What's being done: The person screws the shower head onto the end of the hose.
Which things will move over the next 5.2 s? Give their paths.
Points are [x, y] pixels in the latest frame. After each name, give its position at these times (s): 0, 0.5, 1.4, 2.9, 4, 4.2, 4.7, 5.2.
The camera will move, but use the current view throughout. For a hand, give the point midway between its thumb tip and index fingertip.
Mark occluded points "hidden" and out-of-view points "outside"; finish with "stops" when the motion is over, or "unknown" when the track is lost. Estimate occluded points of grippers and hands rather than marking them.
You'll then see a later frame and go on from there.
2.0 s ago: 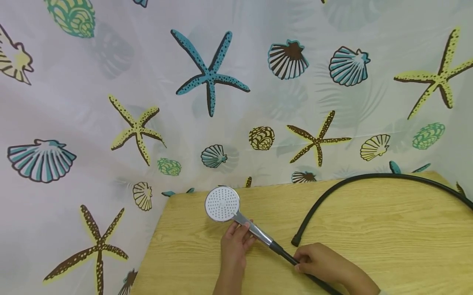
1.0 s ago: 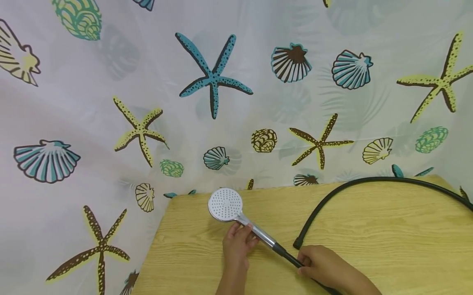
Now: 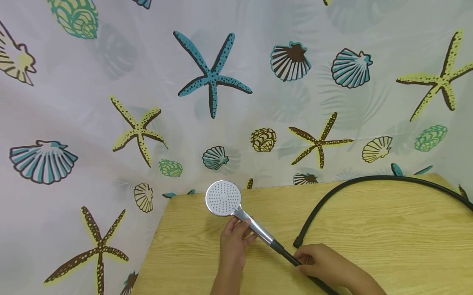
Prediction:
chrome shower head: [234, 208] [233, 209] [233, 209] [234, 212] [236, 217] stops

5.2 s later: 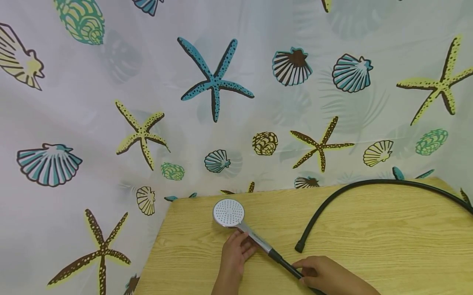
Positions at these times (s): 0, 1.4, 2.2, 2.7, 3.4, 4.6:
left hand: [233, 221] [236, 224] [237, 226] [238, 228] stops

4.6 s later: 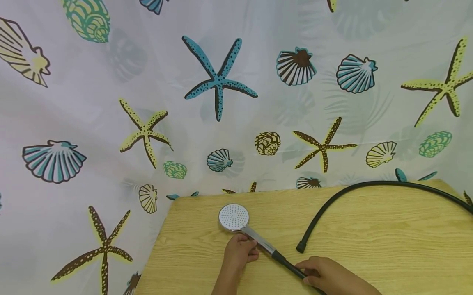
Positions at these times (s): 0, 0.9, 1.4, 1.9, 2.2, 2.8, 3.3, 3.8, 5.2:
left hand: [239, 230] [240, 231] [244, 230] [248, 229] [251, 231] [251, 234] [250, 234] [248, 233] [244, 228]

